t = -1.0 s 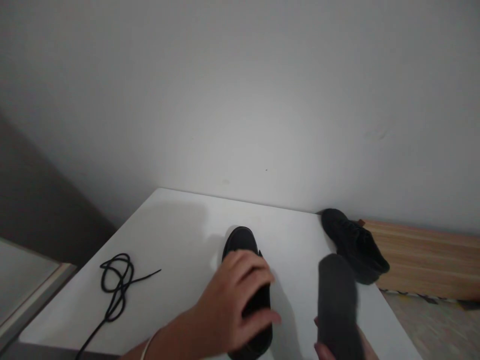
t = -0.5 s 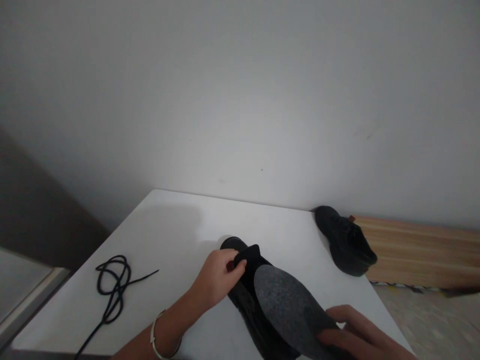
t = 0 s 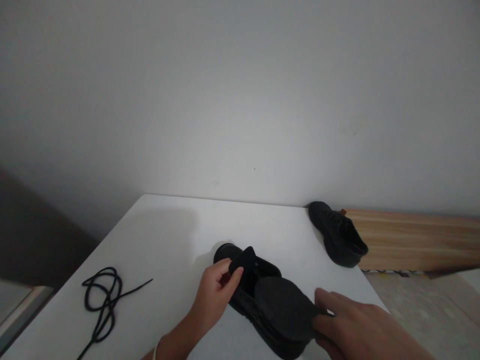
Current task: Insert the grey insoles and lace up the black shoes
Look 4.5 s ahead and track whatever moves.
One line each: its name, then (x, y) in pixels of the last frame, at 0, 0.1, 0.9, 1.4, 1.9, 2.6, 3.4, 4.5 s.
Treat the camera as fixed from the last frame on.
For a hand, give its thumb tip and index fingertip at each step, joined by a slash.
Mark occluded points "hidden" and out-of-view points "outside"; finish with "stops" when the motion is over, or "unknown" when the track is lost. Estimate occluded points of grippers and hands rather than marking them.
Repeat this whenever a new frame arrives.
black leather shoe: (253, 298) (252, 297) (245, 290) (251, 293) (262, 294) (260, 288) (257, 287) (260, 285)
grey insole: (287, 308) (275, 299) hidden hidden (270, 304) (256, 290) hidden (253, 297)
right hand: (325, 326)/(315, 343) (314, 324)/(303, 340) (262, 289)/(247, 293) (262, 292)/(247, 293) (313, 318)/(281, 315) (272, 314)/(269, 320) (267, 303)/(258, 310) (280, 308)/(265, 323)

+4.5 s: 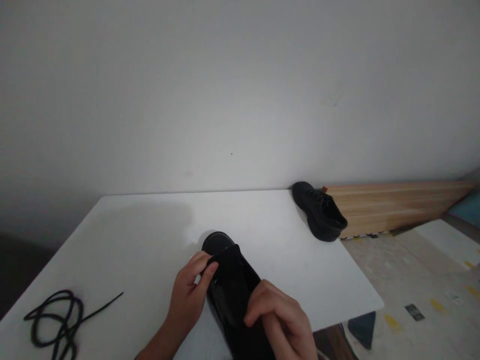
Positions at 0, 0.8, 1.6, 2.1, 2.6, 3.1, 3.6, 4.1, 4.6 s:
black leather shoe: (235, 295) (230, 305) (227, 300) stops
black shoelace: (60, 323) (60, 323) (57, 326) (95, 359) (221, 317) (246, 299) (245, 297) (237, 274) (204, 251)
left hand: (217, 263)/(220, 275) (219, 300)/(241, 284) (76, 318)/(65, 333) (84, 350)/(97, 357) (155, 259)/(150, 247) outside (210, 336)/(203, 337) (196, 319)/(192, 323) (32, 281)/(26, 259)
right hand: (264, 304)/(248, 324) (249, 298)/(248, 270) (273, 299)/(266, 295) (257, 320)/(250, 296) (255, 331)/(238, 359) (255, 298)/(243, 291) (255, 285)/(240, 272) (232, 302)/(226, 297) (340, 229)/(338, 226)

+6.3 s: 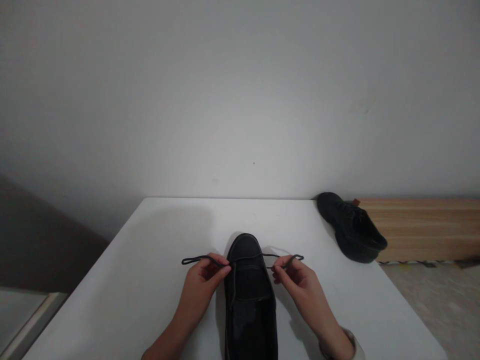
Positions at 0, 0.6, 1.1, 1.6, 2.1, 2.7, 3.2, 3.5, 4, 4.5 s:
black leather shoe: (251, 295) (251, 295) (250, 300) (250, 304) (249, 306) (248, 302) (251, 320) (251, 320) (252, 312) hidden
black shoelace: (246, 257) (246, 258) (266, 251) (270, 253) (259, 265) (208, 277) (249, 264) (267, 271) (223, 281) hidden
left hand: (230, 267)/(226, 266) (226, 275)/(209, 307) (246, 269)/(248, 269) (252, 258)/(254, 269) (243, 261)/(244, 267) (223, 271)/(225, 278) (245, 278)/(252, 275) (249, 268)/(264, 276) (159, 287)/(214, 283) unknown
right hand: (273, 264)/(274, 269) (271, 274)/(268, 278) (268, 261)/(271, 276) (275, 263)/(280, 281) (250, 263)/(244, 266) (244, 265)/(238, 270) (258, 271)/(252, 281) (273, 260)/(265, 258) (270, 288)/(259, 306) unknown

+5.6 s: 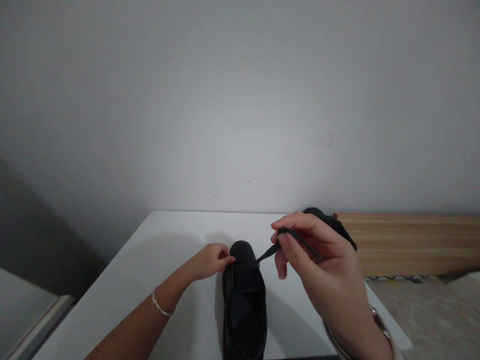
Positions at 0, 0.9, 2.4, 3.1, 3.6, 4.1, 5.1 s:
black shoelace: (269, 253) (282, 247) (282, 242) (275, 241) (269, 237) (247, 258) (247, 260)
left hand: (236, 258)/(228, 266) (236, 263)/(237, 266) (242, 268)/(244, 274) (238, 271)/(245, 271) (276, 254)/(280, 258) (196, 191)/(207, 202) (202, 253)/(210, 252)
right hand: (275, 235)/(273, 231) (301, 228)/(301, 230) (298, 223)/(301, 219) (280, 228)/(284, 229) (268, 229)/(269, 232) (336, 209)/(345, 209) (278, 264)/(278, 265)

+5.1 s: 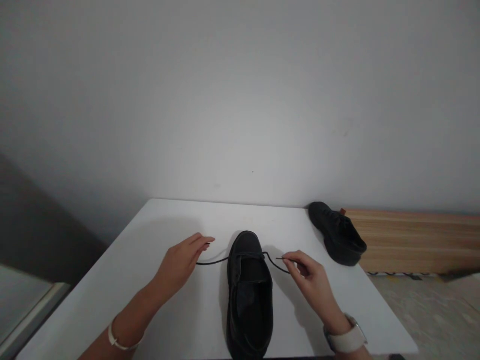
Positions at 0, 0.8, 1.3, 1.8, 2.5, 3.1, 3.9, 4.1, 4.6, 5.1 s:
left hand: (204, 246)/(212, 245) (233, 262)/(232, 269) (231, 260)/(237, 265) (230, 262)/(236, 265) (230, 260)/(235, 263) (239, 269)/(244, 266) (200, 211)/(202, 214) (222, 236)/(221, 236) (236, 269)/(229, 292) (245, 284)/(234, 306)
right hand: (285, 261)/(284, 262) (272, 264)/(272, 268) (272, 265)/(272, 269) (270, 268)/(268, 269) (269, 264)/(259, 265) (270, 272)/(253, 263) (368, 238)/(369, 240) (307, 241)/(305, 245) (270, 272)/(277, 292) (269, 289)/(287, 308)

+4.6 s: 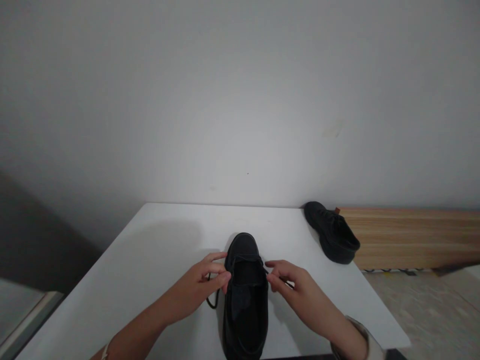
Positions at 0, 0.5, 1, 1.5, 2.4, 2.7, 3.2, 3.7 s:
black shoelace: (247, 260) (247, 259) (247, 260) (254, 270) (246, 262) stops
left hand: (233, 271)/(226, 294) (240, 286)/(230, 308) (245, 291)/(233, 315) (249, 279)/(251, 300) (207, 231)/(213, 228) (182, 231)/(180, 213) (208, 256)/(214, 258) (227, 272)/(235, 272)
right hand: (266, 273)/(274, 292) (265, 289)/(283, 307) (267, 295)/(284, 311) (263, 277)/(264, 291) (305, 239)/(302, 241) (330, 246)/(328, 243) (285, 271)/(284, 273) (267, 272)/(265, 278)

